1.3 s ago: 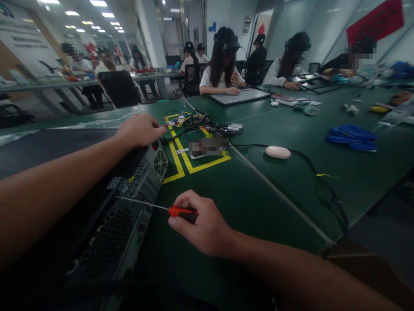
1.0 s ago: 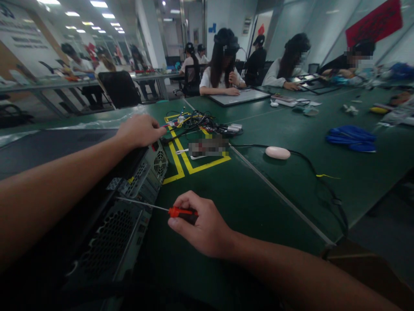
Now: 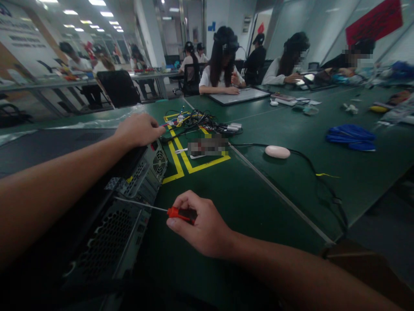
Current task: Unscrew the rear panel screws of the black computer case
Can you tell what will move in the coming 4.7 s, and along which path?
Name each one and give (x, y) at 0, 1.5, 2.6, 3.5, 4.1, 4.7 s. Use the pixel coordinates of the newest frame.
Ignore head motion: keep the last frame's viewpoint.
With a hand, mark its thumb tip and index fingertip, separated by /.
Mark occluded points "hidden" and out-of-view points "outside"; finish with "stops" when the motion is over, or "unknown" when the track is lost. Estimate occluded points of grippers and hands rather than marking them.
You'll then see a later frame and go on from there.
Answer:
right hand: (164, 226)/(173, 214) (165, 215)/(169, 218) (165, 225)/(173, 213) (162, 228)/(173, 212) (164, 224)/(173, 213) (164, 223)/(173, 214)

